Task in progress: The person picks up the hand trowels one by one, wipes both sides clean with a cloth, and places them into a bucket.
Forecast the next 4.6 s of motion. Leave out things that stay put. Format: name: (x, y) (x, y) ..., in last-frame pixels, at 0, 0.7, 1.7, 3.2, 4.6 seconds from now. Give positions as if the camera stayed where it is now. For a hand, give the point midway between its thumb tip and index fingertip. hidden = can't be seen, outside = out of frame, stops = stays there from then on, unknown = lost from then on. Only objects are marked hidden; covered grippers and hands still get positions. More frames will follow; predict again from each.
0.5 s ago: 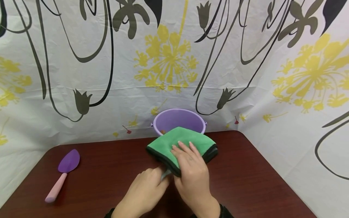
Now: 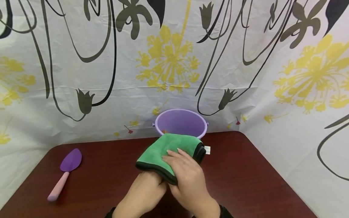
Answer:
green cloth with black trim: (171, 154) (174, 152) (173, 146) (170, 151) (185, 139)
light blue trowel: hidden hidden (166, 168) hidden (167, 160)
left hand: (170, 172) (177, 173) (171, 172) (168, 175) (163, 172)
right hand: (168, 165) (174, 163) (182, 155) (177, 162) (194, 147)

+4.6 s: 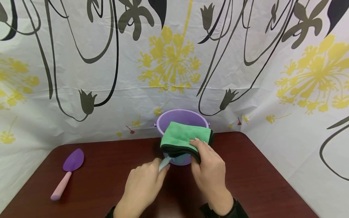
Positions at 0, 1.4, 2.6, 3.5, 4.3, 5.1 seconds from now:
green cloth with black trim: (186, 139) (167, 147) (180, 137) (183, 134) (181, 139) (170, 145)
light blue trowel: (168, 160) hidden (164, 160) (165, 159) (164, 160) (156, 165)
left hand: (164, 171) (157, 174) (162, 170) (162, 171) (161, 170) (158, 172)
right hand: (195, 147) (170, 163) (189, 152) (194, 147) (185, 153) (172, 160)

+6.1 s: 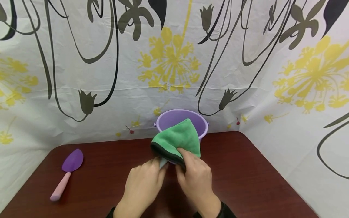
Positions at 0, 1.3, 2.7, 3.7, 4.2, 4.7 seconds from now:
green cloth with black trim: (177, 141) (186, 135) (222, 140) stops
light blue trowel: (164, 162) (170, 157) (171, 149) (169, 126) (174, 124) (175, 125)
left hand: (165, 167) (165, 169) (164, 163) (161, 134) (169, 128) (174, 132)
right hand: (181, 155) (195, 147) (235, 137) (236, 136) (235, 135) (233, 135)

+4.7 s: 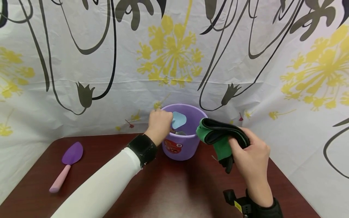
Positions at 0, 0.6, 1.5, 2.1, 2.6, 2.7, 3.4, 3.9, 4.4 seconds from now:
green cloth with black trim: (222, 139) (220, 141) (218, 140) (216, 140) (215, 140) (215, 140) (213, 140) stops
light blue trowel: (175, 121) (180, 127) (181, 130) (180, 133) hidden hidden hidden hidden hidden
left hand: (174, 128) (176, 124) (178, 125) (178, 129) (179, 131) (181, 130) (176, 130) (133, 148) (93, 156)
right hand: (235, 133) (232, 134) (230, 135) (227, 135) (227, 136) (226, 136) (225, 136) stops

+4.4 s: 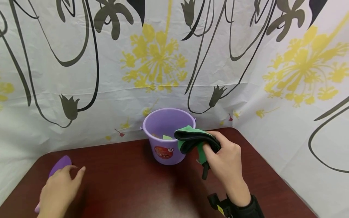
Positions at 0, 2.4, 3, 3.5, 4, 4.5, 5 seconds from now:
green cloth with black trim: (197, 143) (189, 144) (188, 144) (187, 145) (188, 144) (189, 144) (190, 148)
purple trowel with pink handle: (56, 176) hidden hidden (64, 181) (71, 175) (76, 169) (86, 158)
right hand: (208, 139) (200, 143) (199, 144) (199, 143) (200, 143) (201, 143) (198, 144)

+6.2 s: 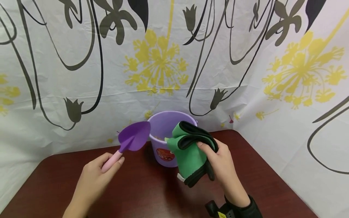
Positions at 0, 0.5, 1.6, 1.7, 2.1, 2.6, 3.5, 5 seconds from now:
green cloth with black trim: (192, 151) (193, 147) (170, 166) (169, 167) (168, 167) (170, 166) (186, 149) (173, 157)
purple trowel with pink handle: (120, 152) (141, 152) (155, 161) (154, 161) (154, 162) (155, 161) (154, 162) (149, 160)
left hand: (121, 162) (142, 163) (152, 175) (151, 175) (151, 174) (153, 175) (152, 176) (149, 173)
right hand: (200, 144) (204, 142) (177, 147) (176, 148) (175, 148) (179, 146) (195, 139) (179, 149)

